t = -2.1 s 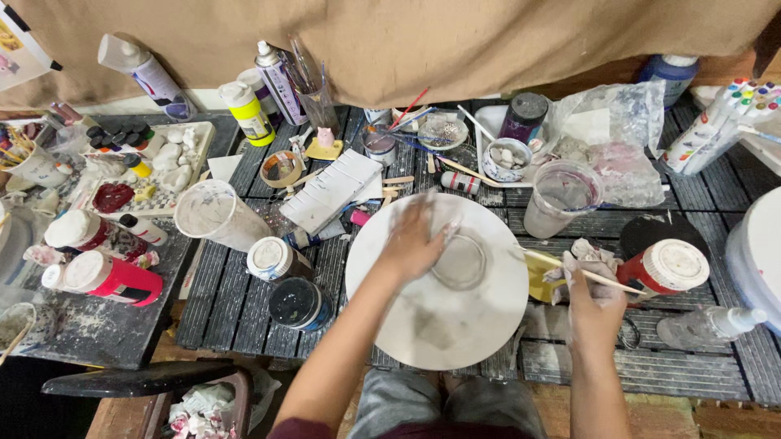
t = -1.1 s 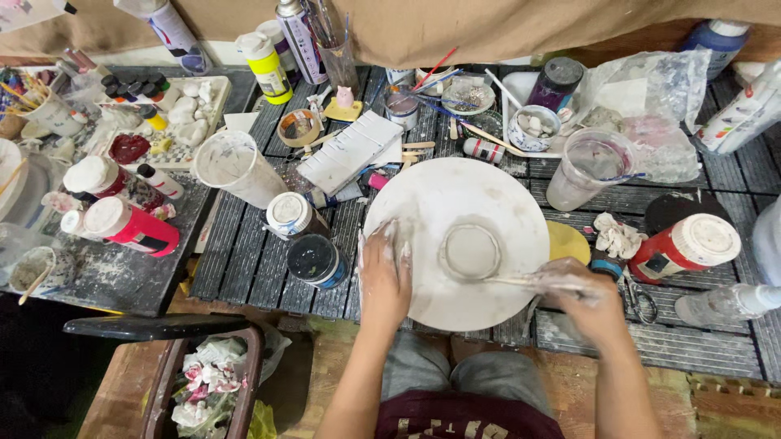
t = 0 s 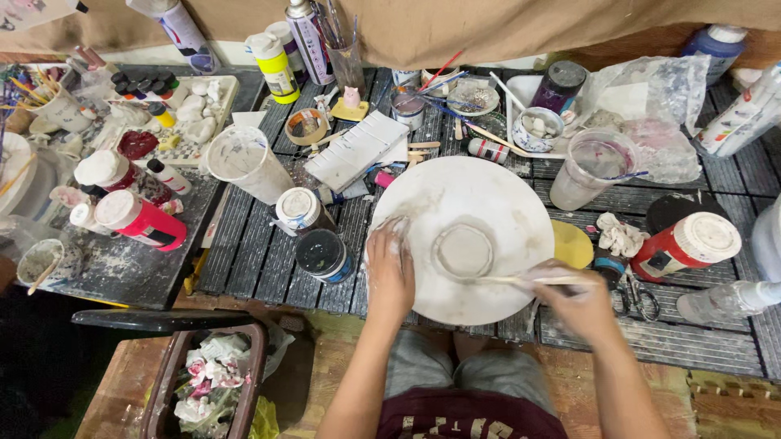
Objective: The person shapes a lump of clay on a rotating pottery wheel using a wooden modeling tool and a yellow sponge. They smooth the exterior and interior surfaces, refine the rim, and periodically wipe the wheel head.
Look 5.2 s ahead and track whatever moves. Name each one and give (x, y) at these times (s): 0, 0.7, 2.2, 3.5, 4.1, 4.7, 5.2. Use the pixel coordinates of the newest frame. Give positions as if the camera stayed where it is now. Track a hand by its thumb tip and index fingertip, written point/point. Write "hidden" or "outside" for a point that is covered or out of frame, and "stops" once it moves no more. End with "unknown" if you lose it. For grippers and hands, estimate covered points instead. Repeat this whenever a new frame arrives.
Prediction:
small gray clay bowl: (463, 251) (463, 251) (463, 251) (453, 238) (448, 241) (447, 238) (430, 237)
wooden modeling tool: (527, 280) (531, 254) (527, 241) (544, 269) (555, 256) (546, 226) (483, 234)
left hand: (406, 249)/(404, 221) (403, 241)/(406, 214) (389, 230)/(382, 203) (420, 222)/(414, 198) (432, 219)/(437, 196) (415, 244)/(419, 221) (404, 228)/(408, 205)
right hand: (533, 287)/(529, 275) (539, 258)/(532, 250) (527, 248)/(523, 236) (545, 263)/(534, 271) (552, 262)/(553, 250) (538, 230)/(532, 218) (487, 240)/(474, 227)

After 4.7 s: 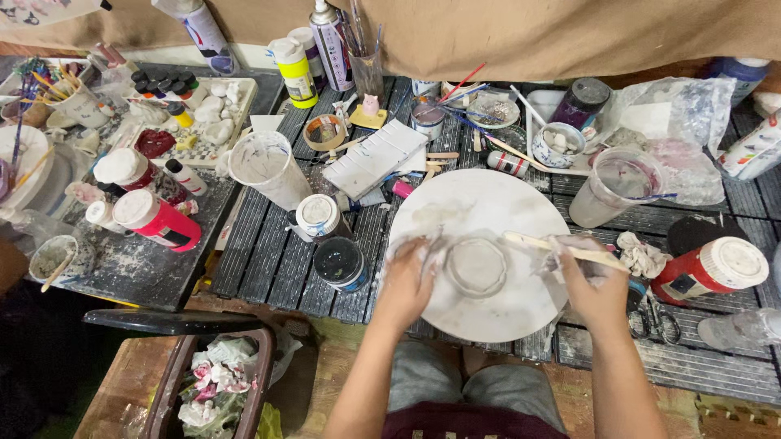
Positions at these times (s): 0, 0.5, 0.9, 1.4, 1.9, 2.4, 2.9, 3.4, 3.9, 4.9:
wooden modeling tool: (565, 251) (500, 257) (493, 249) (505, 244) (508, 243) (521, 248) (492, 262) (480, 270) (483, 269) (471, 280)
left hand: (432, 263)/(436, 240) (423, 248)/(427, 224) (424, 246)/(428, 223) (434, 256)/(433, 228) (435, 255)/(435, 225) (443, 249)/(447, 218) (433, 246)/(429, 214) (430, 244)/(418, 214) (433, 252)/(415, 215) (430, 256)/(410, 219)
right hand: (557, 255)/(551, 242) (505, 263)/(493, 250) (502, 257)/(491, 245) (515, 254)/(506, 242) (520, 254)/(509, 239) (530, 258)/(526, 244) (492, 267)/(499, 267) (476, 279)/(485, 276) (482, 274)/(489, 273) (474, 284)/(482, 282)

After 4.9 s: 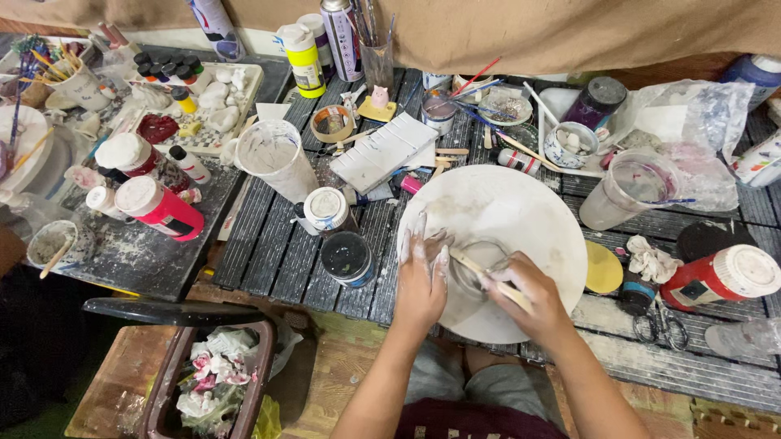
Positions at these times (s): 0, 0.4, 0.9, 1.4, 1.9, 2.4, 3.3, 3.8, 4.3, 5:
wooden modeling tool: (491, 278) (493, 280) (545, 246) (548, 256) stops
round yellow sponge: (603, 267) (603, 267) (603, 267) (603, 267) (638, 251) (559, 302) (517, 247) (463, 231) (463, 234) (490, 225)
left hand: (444, 252)/(424, 213) (444, 253)/(422, 215) (455, 256)/(434, 215) (460, 264)/(449, 217) (451, 254)/(450, 213) (544, 306)/(544, 265) (434, 260)/(427, 231) (423, 248)/(401, 218) (427, 249)/(412, 220) (440, 245)/(423, 205)
right hand: (486, 281)/(494, 280) (492, 280)/(498, 277) (541, 254)/(543, 249) (625, 238)/(619, 227) (660, 273)/(660, 271) (588, 326)/(564, 288) (531, 260)/(515, 237) (481, 241)/(456, 230) (479, 243)/(459, 232) (492, 236)/(480, 224)

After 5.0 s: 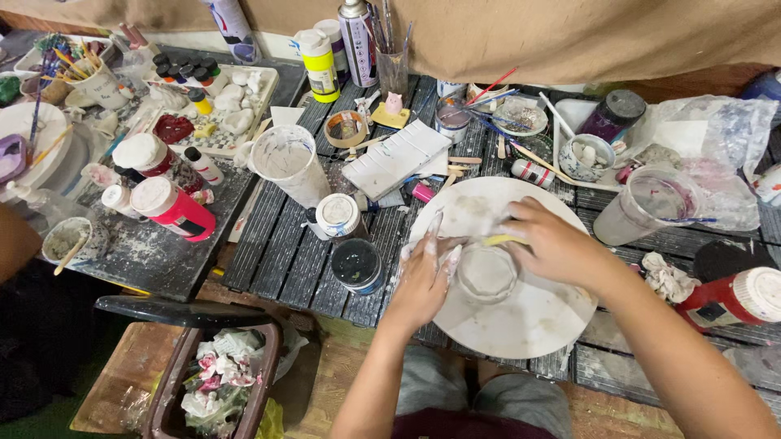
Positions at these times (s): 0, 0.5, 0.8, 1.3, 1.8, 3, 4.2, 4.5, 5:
round yellow sponge: (504, 239) (520, 230) (523, 234) (524, 242) (498, 234) (491, 236) (486, 242) (496, 235) (487, 244)
left hand: (452, 257)/(435, 215) (473, 244)/(463, 209) (476, 240)/(470, 212) (467, 237)/(459, 205) (465, 235)/(439, 198) (458, 234)/(441, 200) stops
right hand: (505, 249)/(492, 237) (523, 240)/(506, 227) (523, 247)/(513, 233) (523, 257)/(514, 242) (506, 247)/(488, 234) (503, 245)/(482, 238) (506, 246)/(484, 241) (511, 238)/(492, 231) (508, 246)/(484, 241)

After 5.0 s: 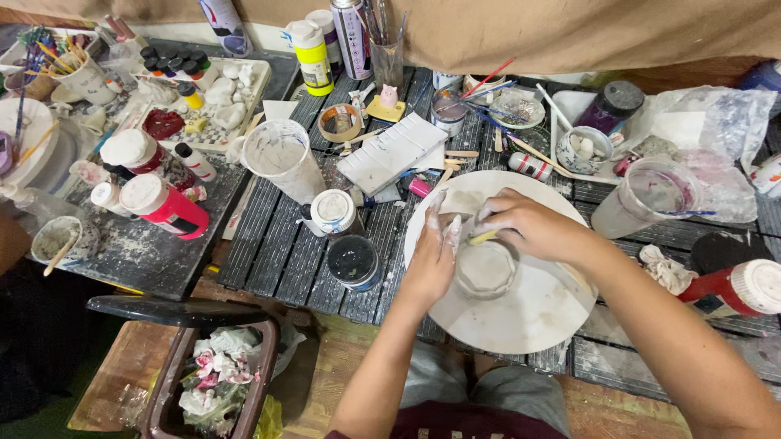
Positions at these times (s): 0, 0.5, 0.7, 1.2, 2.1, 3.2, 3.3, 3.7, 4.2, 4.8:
small gray clay bowl: (484, 267) (486, 266) (484, 267) (486, 269) (487, 268) (492, 271) (491, 271) (499, 274) stops
round yellow sponge: (484, 237) (496, 233) (489, 231) (488, 237) (504, 228) (538, 253) (539, 244) (527, 237) (523, 242) (510, 249)
left hand: (455, 226)/(439, 193) (453, 223)/(436, 191) (455, 226)/(437, 196) (455, 231)/(439, 197) (455, 265)/(445, 224) (495, 335)/(473, 229) (488, 322)/(473, 221) (507, 315)/(484, 230) (510, 311)/(483, 231) (506, 314)/(465, 222)
right hand: (505, 239)/(482, 233) (513, 237)/(484, 234) (509, 232)/(481, 227) (506, 241)/(479, 234) (509, 237)/(489, 226) (534, 261)/(527, 243) (536, 255)/(531, 239) (526, 249)/(516, 230) (515, 253)/(514, 233) (520, 259)/(504, 237)

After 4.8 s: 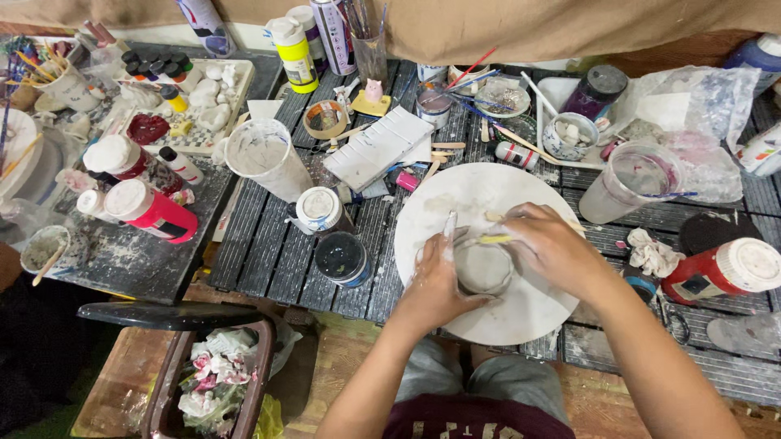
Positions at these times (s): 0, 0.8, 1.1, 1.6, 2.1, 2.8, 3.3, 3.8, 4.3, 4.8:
round yellow sponge: (495, 239) (590, 229) (580, 257) (705, 187) (628, 176) (668, 179) (519, 238) (478, 253) (483, 246) (481, 257)
left hand: (493, 304)/(449, 214) (497, 304)/(453, 215) (505, 304)/(467, 230) (501, 314)/(470, 233) (498, 310)/(466, 232) (487, 305)/(466, 228) (488, 305)/(454, 227) (486, 307)/(455, 233) (484, 305)/(438, 223) (484, 304)/(438, 222)
right hand: (506, 248)/(489, 227) (588, 239)/(592, 208) (574, 269)/(574, 247) (700, 194)/(706, 177) (631, 187)/(618, 173) (683, 175)/(665, 151) (531, 247)/(513, 225) (492, 260)/(471, 241) (494, 259)/(482, 235) (495, 266)/(476, 248)

